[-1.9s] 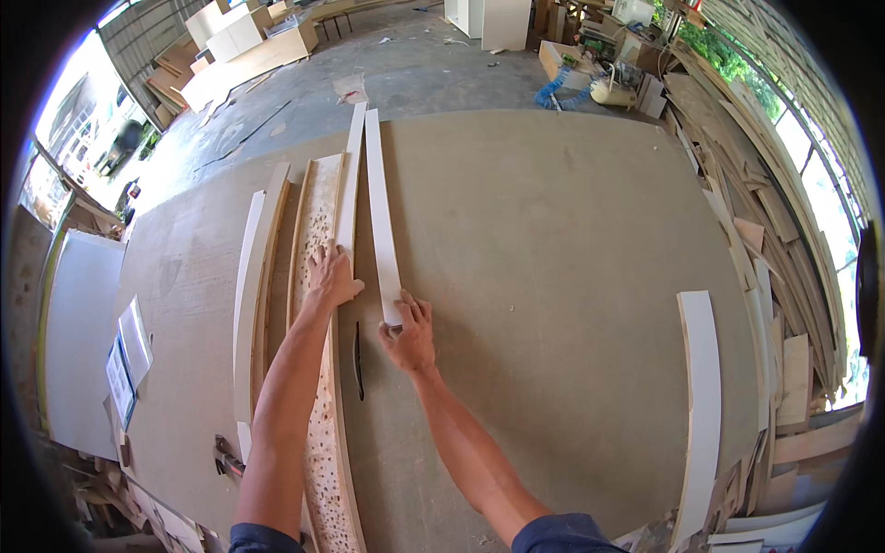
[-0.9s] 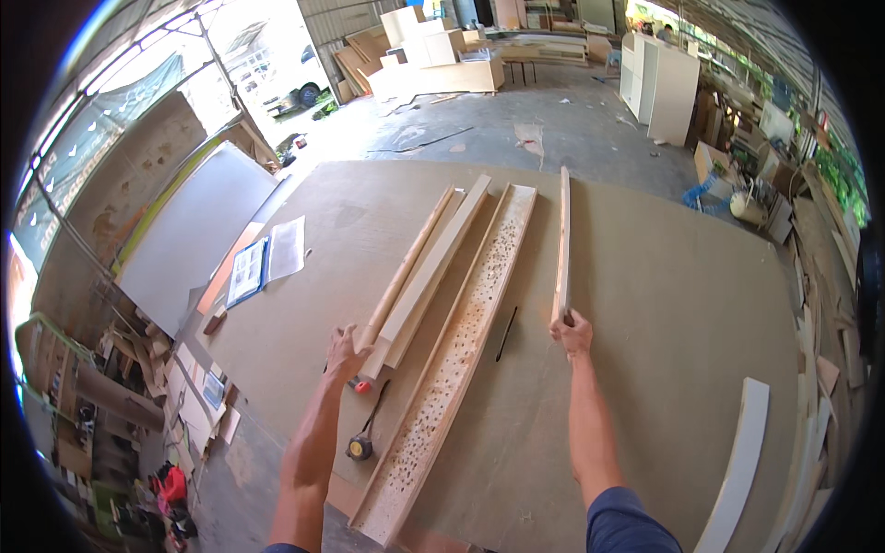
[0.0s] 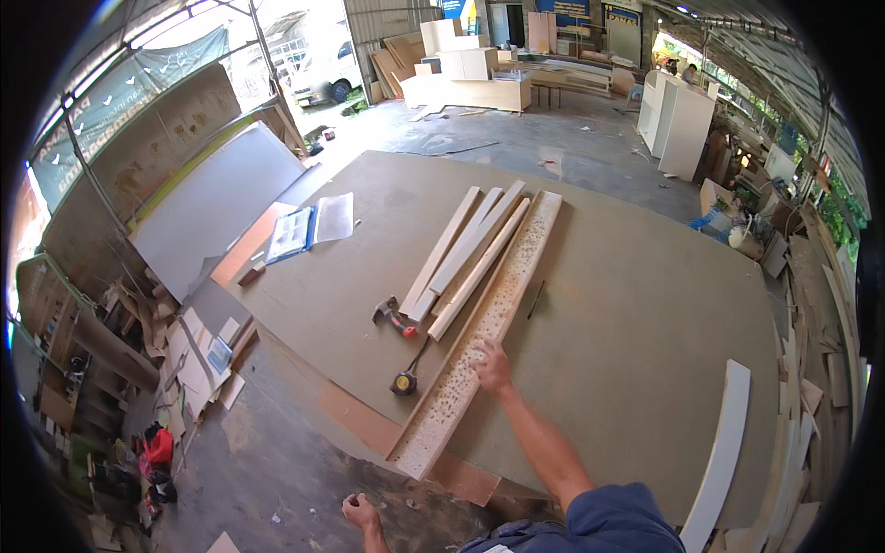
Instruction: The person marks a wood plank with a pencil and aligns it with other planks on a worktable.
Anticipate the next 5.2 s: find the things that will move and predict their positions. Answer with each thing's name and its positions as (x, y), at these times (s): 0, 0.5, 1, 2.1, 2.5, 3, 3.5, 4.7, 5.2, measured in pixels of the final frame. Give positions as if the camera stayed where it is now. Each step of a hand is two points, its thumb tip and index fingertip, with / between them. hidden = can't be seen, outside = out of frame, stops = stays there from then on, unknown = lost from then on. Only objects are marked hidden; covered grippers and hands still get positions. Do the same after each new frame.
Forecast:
wide white laminated plank: (725, 459) (725, 459) (710, 463) (624, 497) (539, 357) (544, 429) (477, 486) (471, 444) (480, 425)
left hand: (360, 495)/(354, 497) (406, 533)/(406, 536) (453, 519)/(451, 518) (495, 549)/(480, 537) (426, 500)/(387, 465) (406, 535)/(391, 525) outside (396, 550)/(385, 552) (411, 537)/(403, 541)
right hand: (470, 365)/(475, 348) (658, 481)/(668, 475) (675, 506)/(715, 499) (610, 497)/(624, 473) (591, 432)/(606, 411) (598, 394)/(586, 387) (530, 447)/(515, 445) (506, 403)/(515, 407) (515, 384)/(525, 383)

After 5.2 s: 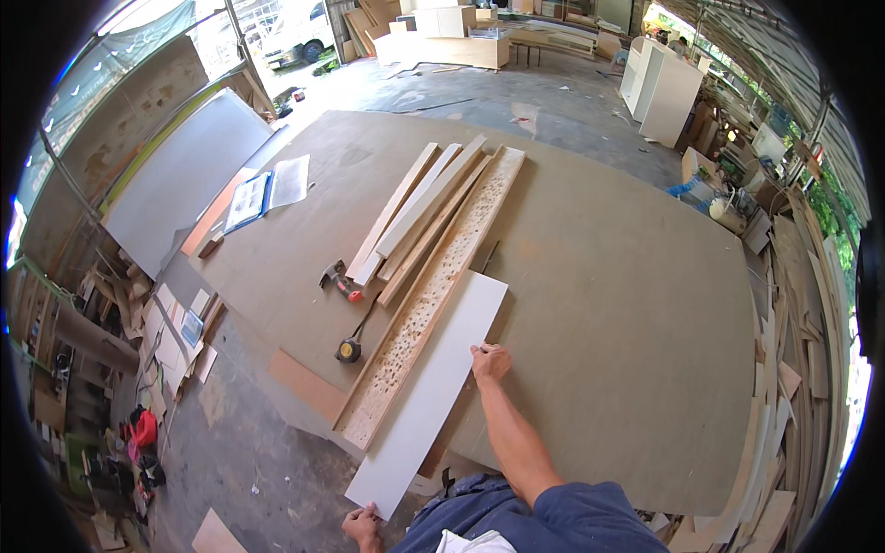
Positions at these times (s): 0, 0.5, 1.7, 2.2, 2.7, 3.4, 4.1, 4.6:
wide white laminated plank: (433, 391) (436, 387) (447, 366) (454, 356) (457, 346) (463, 339) (469, 319) (479, 303)
left hand: (371, 504)/(364, 508) (365, 498)/(364, 505) (379, 477)/(379, 484) (387, 463)/(386, 472) (395, 448)/(395, 455) (399, 444)/(395, 450) (410, 420)/(405, 425) (423, 398)/(420, 403)
right hand: (473, 348)/(484, 347) (474, 344)/(486, 342) (485, 322)/(496, 321) (492, 306)/(502, 306) (496, 293)/(505, 294) (480, 334)/(491, 333) (491, 310)/(500, 309) (499, 290)/(508, 292)

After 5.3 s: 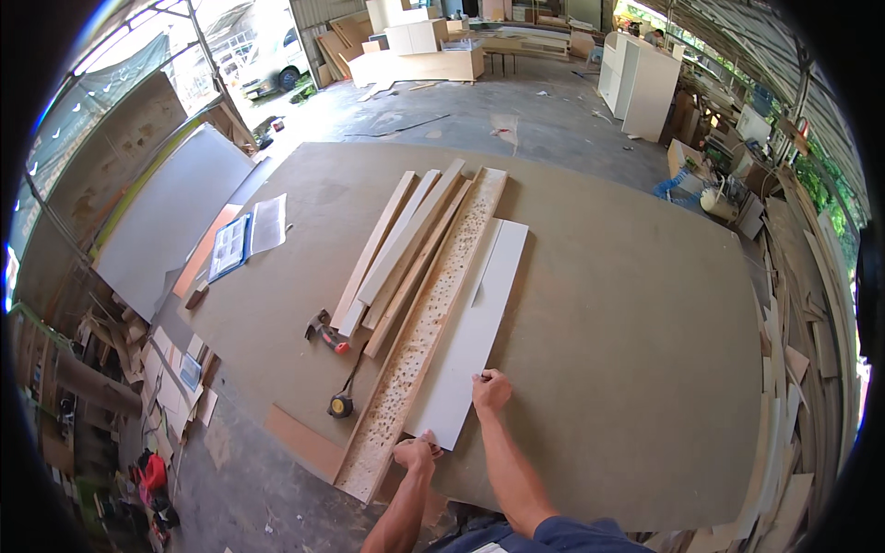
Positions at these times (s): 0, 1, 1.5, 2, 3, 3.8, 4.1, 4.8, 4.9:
wide white laminated plank: (472, 332) (476, 321) (476, 316) (477, 314) (480, 305) (483, 294) (485, 291) stops
right hand: (475, 377)/(484, 377) (481, 365)/(488, 367) (483, 359)/(491, 360) (485, 354)/(491, 357) (489, 342)/(496, 346) (493, 329)/(499, 333) (495, 324)/(501, 326) (467, 387)/(477, 370) (465, 387)/(474, 370)

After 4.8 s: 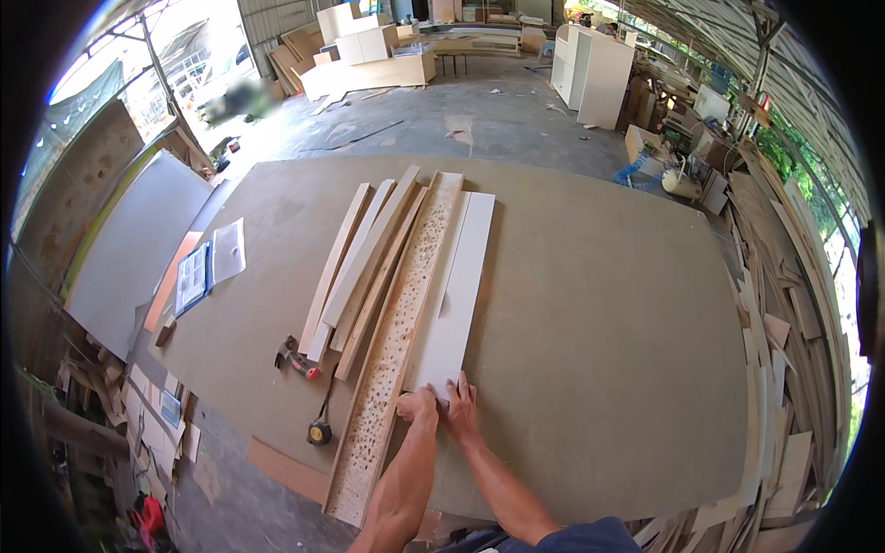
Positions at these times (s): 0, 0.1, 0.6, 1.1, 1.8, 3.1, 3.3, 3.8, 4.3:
wide white laminated plank: (452, 296) (453, 293) (456, 290) (457, 290) (458, 285) (462, 275) (460, 273) (462, 266) (463, 260)
left hand: (428, 387)/(417, 399) (424, 385)/(413, 397) (404, 391)/(405, 375) (404, 394)/(411, 375) (406, 387)/(410, 369) (408, 375)/(415, 354) (408, 372)/(414, 351) (408, 364)/(415, 343) (411, 354)/(417, 334)
right hand: (445, 397)/(453, 379) (442, 397)/(449, 379) (446, 396)/(449, 379) (451, 397)/(451, 379) (454, 390)/(452, 372) (457, 376)/(455, 358) (457, 372)/(455, 357) (458, 364)/(456, 349) (459, 356)/(458, 341)

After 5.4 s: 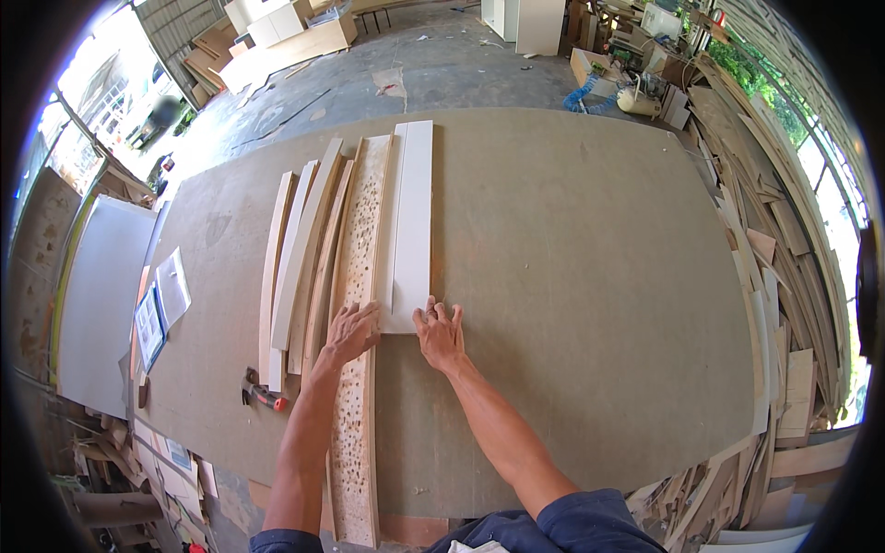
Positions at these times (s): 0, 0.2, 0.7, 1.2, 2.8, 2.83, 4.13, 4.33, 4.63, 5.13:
wide white laminated plank: (408, 224) (408, 222) (410, 218) (413, 215) (433, 188) (434, 189) (444, 188) (466, 203) (468, 293) (430, 436)
thin white-faced wood strip: hidden hidden hidden (390, 214) (392, 176) (393, 177) (273, 276) stops
left hand: (374, 338)/(376, 314) (375, 335)/(376, 311) (374, 330)/(377, 304) (374, 326)/(376, 304) (383, 259)/(380, 241) (388, 258)/(382, 240) (258, 382)/(234, 366) (268, 430)/(244, 415) (415, 481)/(383, 453) outside/(382, 551)

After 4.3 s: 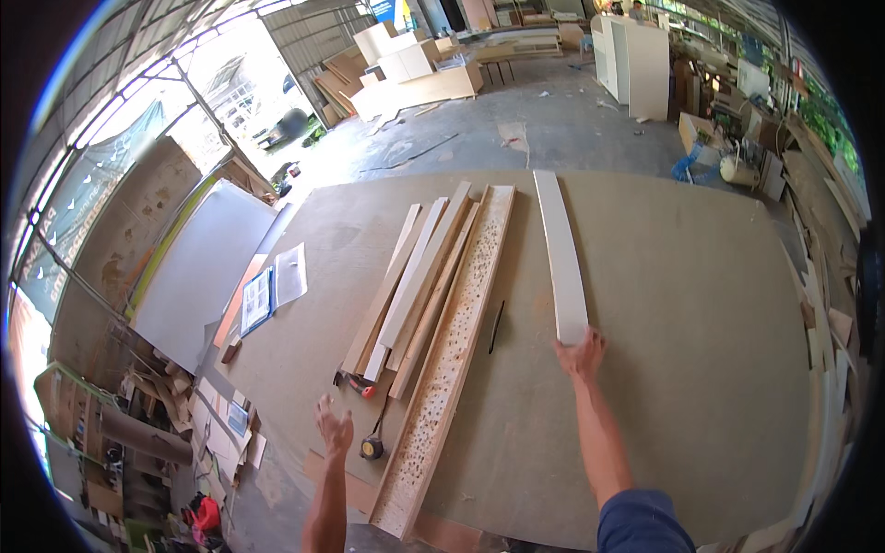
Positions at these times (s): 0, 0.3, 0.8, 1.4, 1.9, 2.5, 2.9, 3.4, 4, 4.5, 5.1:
wide white laminated plank: (564, 256) (554, 332) (491, 452) (444, 518) (440, 518) (444, 496) (454, 477) (456, 471) (458, 463) (460, 456) (459, 452)
left hand: (344, 414)/(326, 395) (463, 489)/(444, 457) outside/(406, 545) outside outside outside outside outside outside outside outside
right hand: (557, 344)/(583, 328) (522, 450)/(522, 443) (523, 443)/(502, 459) (479, 474)/(477, 476) (459, 493)/(468, 490) (470, 451)/(477, 453) (478, 429)/(483, 431) (479, 427)/(487, 433) (480, 421)/(487, 425) (482, 410)/(490, 414) (478, 424)/(484, 426)

